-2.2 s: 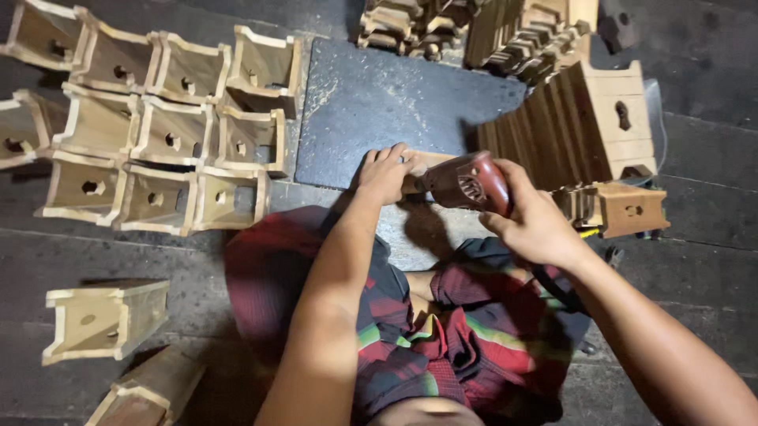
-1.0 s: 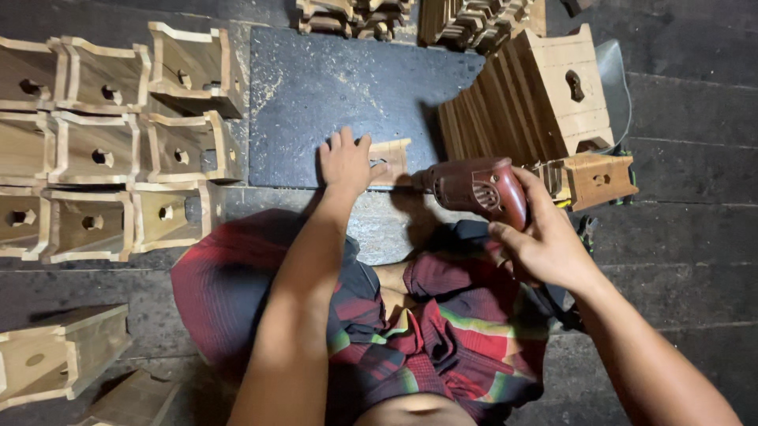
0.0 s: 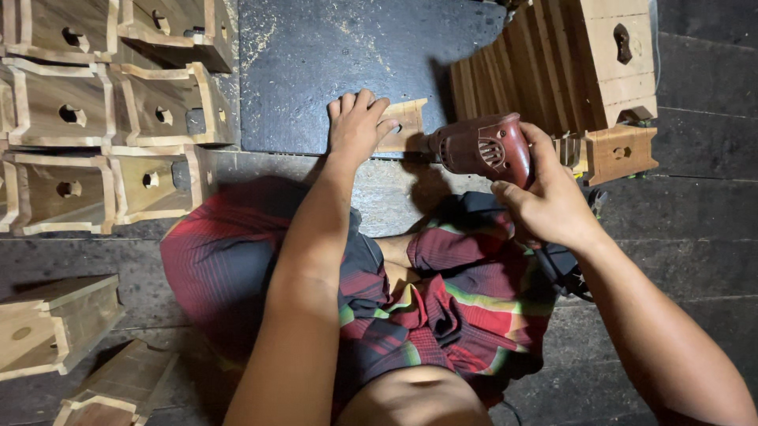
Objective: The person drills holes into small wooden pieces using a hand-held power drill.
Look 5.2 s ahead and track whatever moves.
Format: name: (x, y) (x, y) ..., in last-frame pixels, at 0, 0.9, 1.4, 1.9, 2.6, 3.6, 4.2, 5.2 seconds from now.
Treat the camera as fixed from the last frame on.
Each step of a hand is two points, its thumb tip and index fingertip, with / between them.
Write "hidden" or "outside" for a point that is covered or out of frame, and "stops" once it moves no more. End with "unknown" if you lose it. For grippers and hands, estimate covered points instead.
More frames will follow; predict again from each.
red power drill: (483, 148) (477, 150) (469, 152) (491, 150) (467, 144) (463, 146) (464, 146) (453, 149)
left hand: (395, 125)/(387, 105) (394, 124)/(386, 106) (395, 124)/(385, 105) (385, 146)/(375, 94) (369, 153)/(371, 108) stops
right hand: (484, 194)/(502, 127) (490, 192)/(506, 129) (485, 192)/(498, 132) (503, 197)/(521, 125) (478, 187)/(492, 123) (476, 187)/(489, 125) (480, 186)/(492, 126) (465, 190)/(477, 129)

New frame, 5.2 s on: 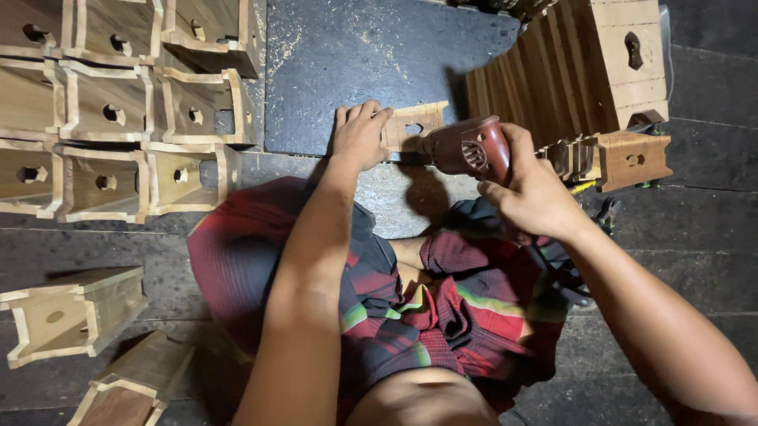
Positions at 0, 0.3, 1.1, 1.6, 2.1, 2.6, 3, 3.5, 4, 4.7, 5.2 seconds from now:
red power drill: (469, 149) (477, 142) (459, 139) (453, 141) (451, 142) (446, 143) (470, 140) (619, 231) (738, 368) outside (742, 334)
small wooden piece with keyhole cutout: (412, 129) (414, 127) (414, 120) (414, 119) (414, 118) (415, 118) (415, 116) (357, 76) (342, 50) stops
small wooden piece with keyhole cutout: (635, 160) (635, 160) (635, 160) (635, 160) (635, 160) (635, 160) (635, 160) (635, 160) (635, 160) (665, 198) (387, 167)
left hand: (387, 156)/(391, 112) (388, 155)/(392, 111) (386, 149)/(394, 111) (384, 149)/(394, 111) (384, 147)/(394, 111) (391, 148)/(394, 110) (382, 145)/(393, 107) (352, 113)/(330, 72) (477, 156)/(477, 144) (626, 208)/(656, 187) (377, 194)/(381, 161)
right hand: (480, 188)/(493, 130) (484, 188)/(499, 124) (475, 176)/(484, 118) (471, 177)/(481, 120) (466, 181)/(477, 121) (463, 181)/(474, 124) (481, 189)/(499, 117) (634, 293)/(690, 229) outside outside unknown

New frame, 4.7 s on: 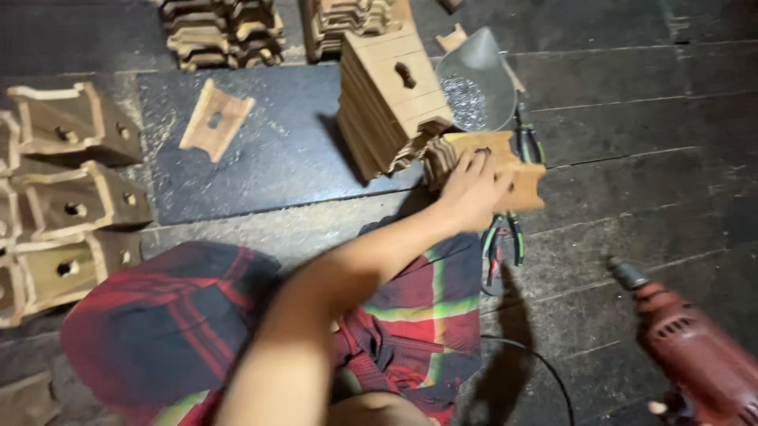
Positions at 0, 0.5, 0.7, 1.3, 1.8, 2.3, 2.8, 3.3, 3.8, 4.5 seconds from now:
red power drill: (699, 361) (560, 291) (511, 266) (346, 180) (330, 176) (331, 178) (330, 177) (326, 178) (331, 177) (319, 178)
small wooden piece with keyhole cutout: (507, 187) (270, 217) (289, 181) (294, 179) stops
left hand: (487, 202)/(499, 179) (268, 244)/(266, 213) (281, 208)/(285, 171) (288, 207)/(282, 167) (291, 207)/(285, 170) (291, 208)/(284, 168) (290, 207)/(284, 167) (290, 207)/(284, 168) (293, 205)/(287, 166) (292, 204)/(290, 166)

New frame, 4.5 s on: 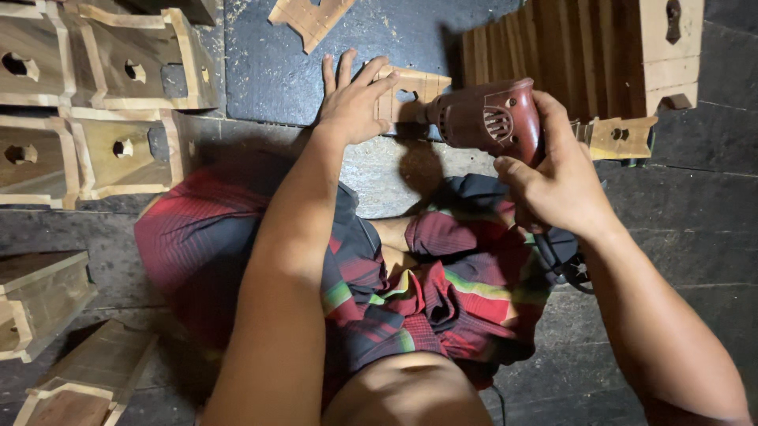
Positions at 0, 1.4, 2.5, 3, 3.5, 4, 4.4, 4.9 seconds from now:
red power drill: (488, 118) (485, 118) (465, 113) (464, 114) (462, 114) (454, 114) (473, 113) (541, 124)
left hand: (388, 127)/(398, 78) (391, 126)/(399, 77) (374, 115)/(393, 68) (375, 118)/(393, 68) (375, 117)/(392, 68) (376, 118)/(392, 69) (381, 122)/(392, 69) (392, 104)/(396, 75)
right hand: (501, 164)/(524, 101) (497, 166)/(524, 99) (479, 163)/(498, 87) (476, 160)/(494, 85) (474, 157)/(494, 81) (466, 160)/(486, 89) (484, 167)/(507, 87) (546, 181)/(589, 102)

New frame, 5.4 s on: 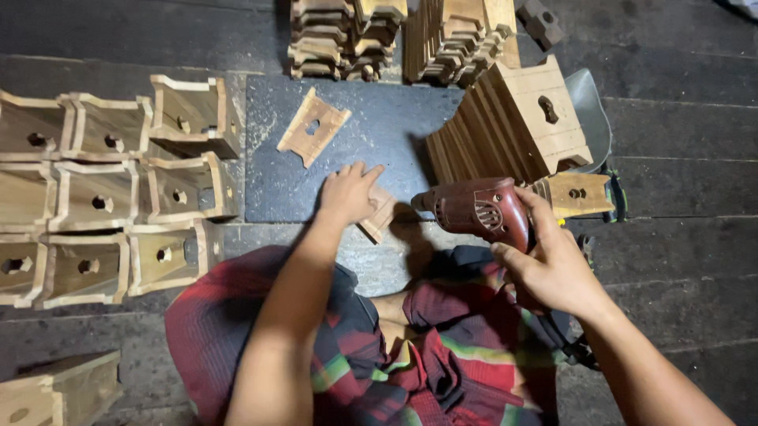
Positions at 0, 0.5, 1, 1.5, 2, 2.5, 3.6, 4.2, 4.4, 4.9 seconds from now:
red power drill: (478, 208) (466, 200) (451, 198) (447, 198) (443, 196) (437, 196) (425, 194) stops
small wooden piece with keyhole cutout: (372, 207) (378, 191) (378, 186) stops
left hand: (377, 202)/(379, 169) (363, 214)/(360, 173) (366, 214)/(359, 175) (365, 214)/(360, 174) (364, 212)/(359, 174) (365, 212)/(359, 174) stops
right hand: (501, 250)/(513, 193) (477, 237)/(490, 182) (465, 230)/(475, 179) (460, 228)/(471, 177) (458, 230)/(467, 179) (452, 228)/(461, 178) (442, 225)/(449, 175) (441, 224)/(447, 177) (438, 225)/(444, 178) (439, 228)/(449, 175)

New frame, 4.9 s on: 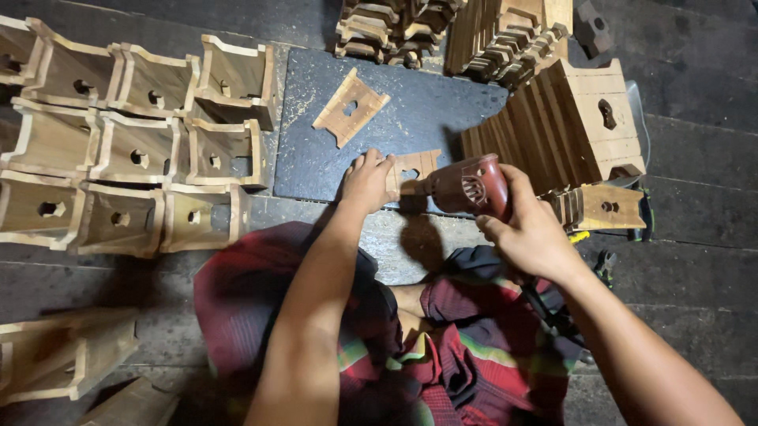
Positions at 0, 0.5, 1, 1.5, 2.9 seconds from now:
red power drill: (467, 187) (460, 184) (449, 181) (447, 180) (524, 219)
left hand: (396, 198)/(392, 160) (387, 189)/(393, 160) (383, 189)/(394, 162) (392, 184)/(394, 157) (399, 190)/(396, 147)
right hand: (478, 222)/(493, 169) (471, 218)/(484, 163) (461, 216)/(470, 163) (461, 215)/(471, 164) (537, 261)/(566, 206)

